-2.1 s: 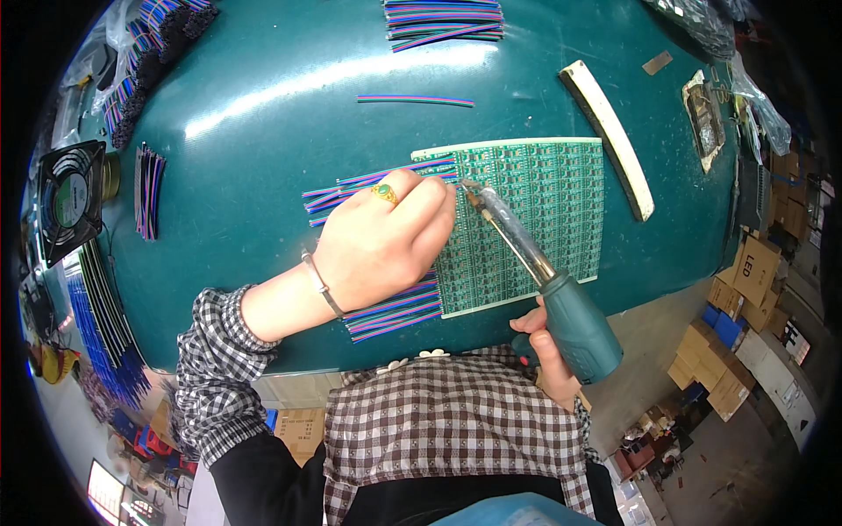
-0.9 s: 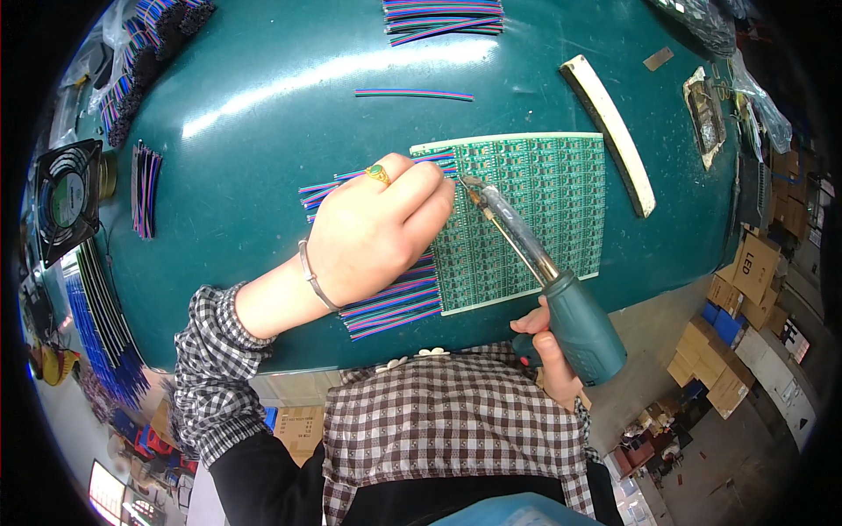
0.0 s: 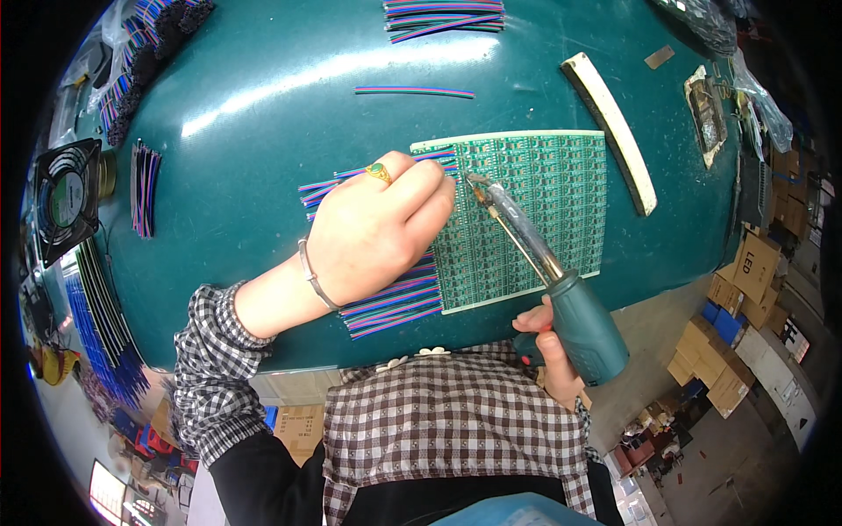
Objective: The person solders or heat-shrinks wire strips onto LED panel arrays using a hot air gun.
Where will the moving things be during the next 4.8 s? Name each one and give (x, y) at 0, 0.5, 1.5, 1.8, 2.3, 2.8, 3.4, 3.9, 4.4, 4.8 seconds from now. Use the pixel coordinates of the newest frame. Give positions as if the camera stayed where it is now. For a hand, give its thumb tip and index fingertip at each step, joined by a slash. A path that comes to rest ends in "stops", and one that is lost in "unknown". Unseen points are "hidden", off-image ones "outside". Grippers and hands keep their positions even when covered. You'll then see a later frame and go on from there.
green soldering gun: (571, 296) (569, 297) (570, 299) (568, 299) (568, 298) (573, 298) (606, 286) (607, 293) (591, 300) (576, 303)
multicolored ribbon wire strip: (416, 89) (416, 89) (416, 89) (416, 89) (416, 89) (416, 89) (416, 89) (424, 100) (448, 184) (450, 187)
right hand: (532, 336)/(543, 290) (532, 337)/(543, 292) (534, 336)/(542, 289) (531, 339)/(542, 294) (531, 339)/(541, 293) (534, 338)/(544, 293) (579, 322)/(573, 281) (587, 329)/(576, 288) (566, 339)/(559, 295) (540, 345)/(545, 298)

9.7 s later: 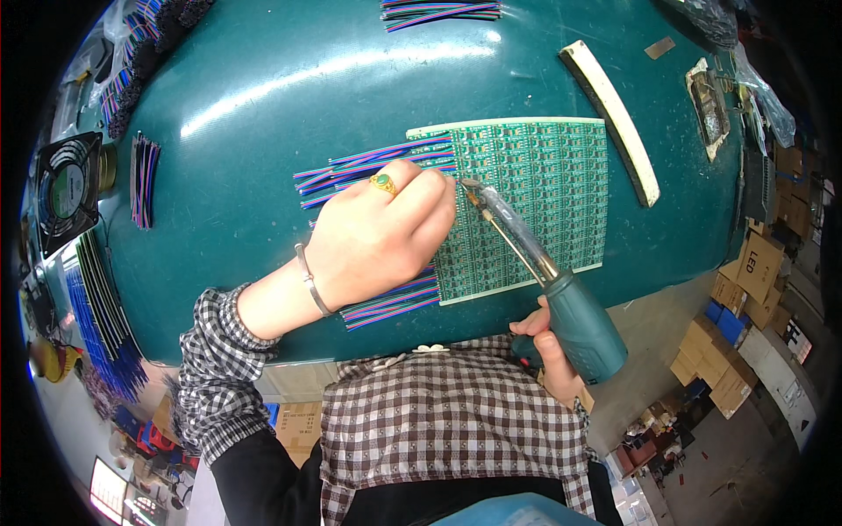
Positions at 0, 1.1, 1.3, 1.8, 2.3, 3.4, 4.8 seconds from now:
green soldering gun: (567, 296) (567, 297) (573, 300) (589, 296) (620, 281) (626, 278) (585, 312)
multicolored ribbon wire strip: (441, 16) (441, 16) (441, 16) (441, 16) (441, 16) (385, 69) (454, 191)
left hand: (419, 217)/(446, 185) (418, 218)/(445, 184) (418, 218)/(445, 184) (414, 219)/(442, 184) (388, 67)/(391, 43) (370, 76)/(359, 63) (418, 228)/(447, 195)
right hand: (529, 338)/(538, 291) (532, 339)/(538, 293) (533, 341)/(542, 294) (558, 342)/(557, 292) (601, 323)/(584, 279) (608, 319)/(592, 277) (552, 353)/(546, 313)

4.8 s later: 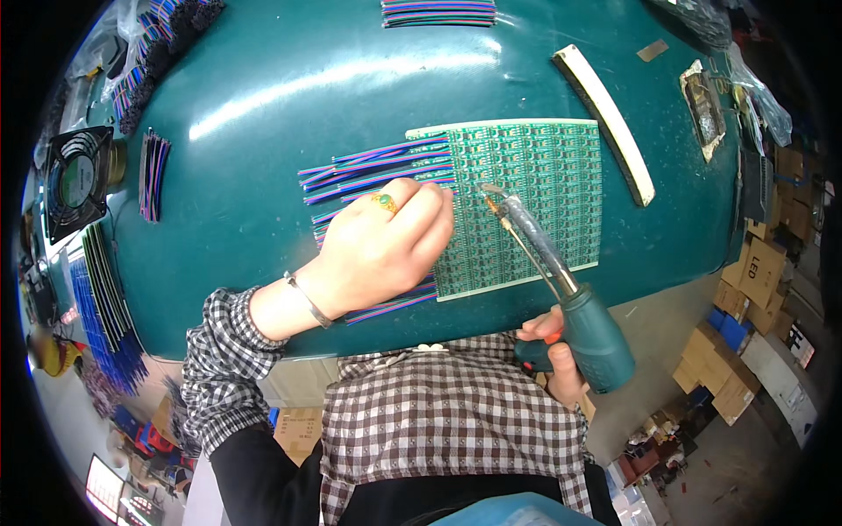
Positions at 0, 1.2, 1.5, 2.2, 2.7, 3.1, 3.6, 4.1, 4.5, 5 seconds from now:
green soldering gun: (583, 310) (566, 302) stops
left hand: (418, 227)/(446, 195) (421, 230)/(444, 200) (428, 229)/(435, 216) (419, 230)/(443, 202) (420, 229)/(444, 199) (422, 229)/(443, 201) (422, 226)/(443, 199) (420, 227)/(443, 198) (424, 229)/(449, 202) (431, 231)/(433, 224)
right hand: (551, 351)/(544, 312) (531, 339)/(540, 296) stops

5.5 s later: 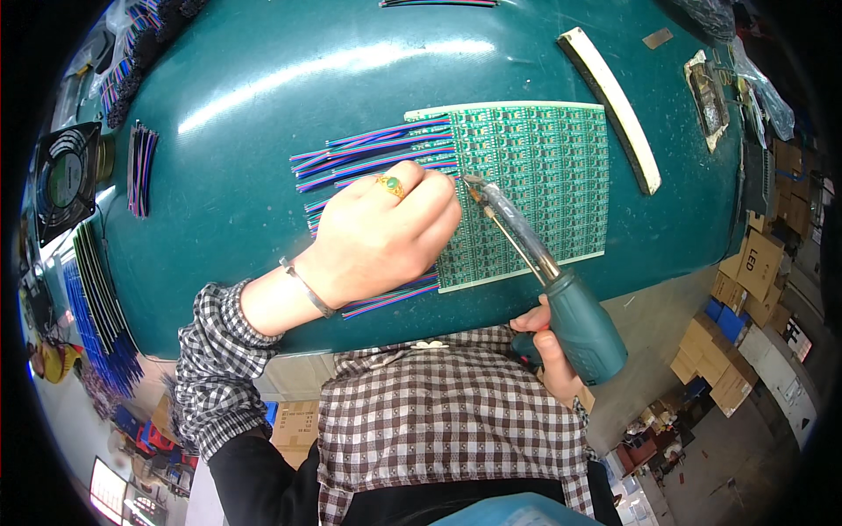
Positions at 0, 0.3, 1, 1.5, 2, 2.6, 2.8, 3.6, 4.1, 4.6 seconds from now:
green soldering gun: (567, 296) (575, 300) (569, 299) (567, 298) (565, 298) (581, 298) (596, 291) (618, 280) (630, 273) (613, 277)
multicolored ribbon wire strip: hidden hidden hidden hidden hidden hidden hidden (430, 27) (453, 26) (446, 28)
left hand: (432, 216)/(430, 214) (427, 212)/(443, 193) (419, 211)/(444, 189) (421, 212)/(449, 190) (418, 216)/(447, 193) (418, 212)/(451, 188) (410, 224)/(449, 194) (379, 57)/(378, 45) (439, 21)/(430, 13) (433, 32)/(425, 22)
right hand: (533, 335)/(541, 291) (535, 337)/(542, 293) (536, 339)/(540, 294) (531, 339)/(539, 293) (531, 339)/(539, 293) (544, 340)/(546, 292) (573, 328)/(561, 285) unknown

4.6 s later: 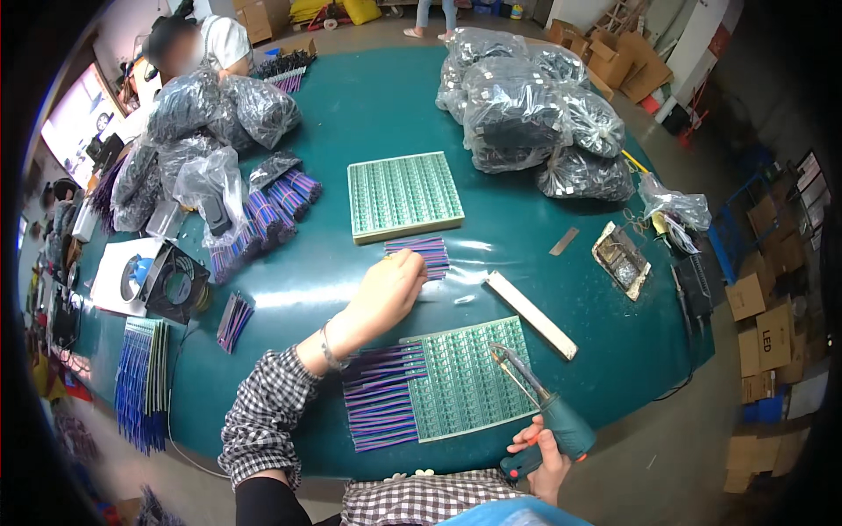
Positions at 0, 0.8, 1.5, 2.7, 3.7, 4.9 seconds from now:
green soldering gun: (556, 412) (548, 421) (530, 434) (526, 438) stops
multicolored ribbon wire strip: (429, 279) (432, 367) stops
left hand: (423, 282)/(418, 276) (416, 394)/(428, 372) stops
right hand: (544, 431)/(535, 419) (534, 450)/(527, 425) (509, 462)/(505, 442) (498, 466)/(506, 438) stops

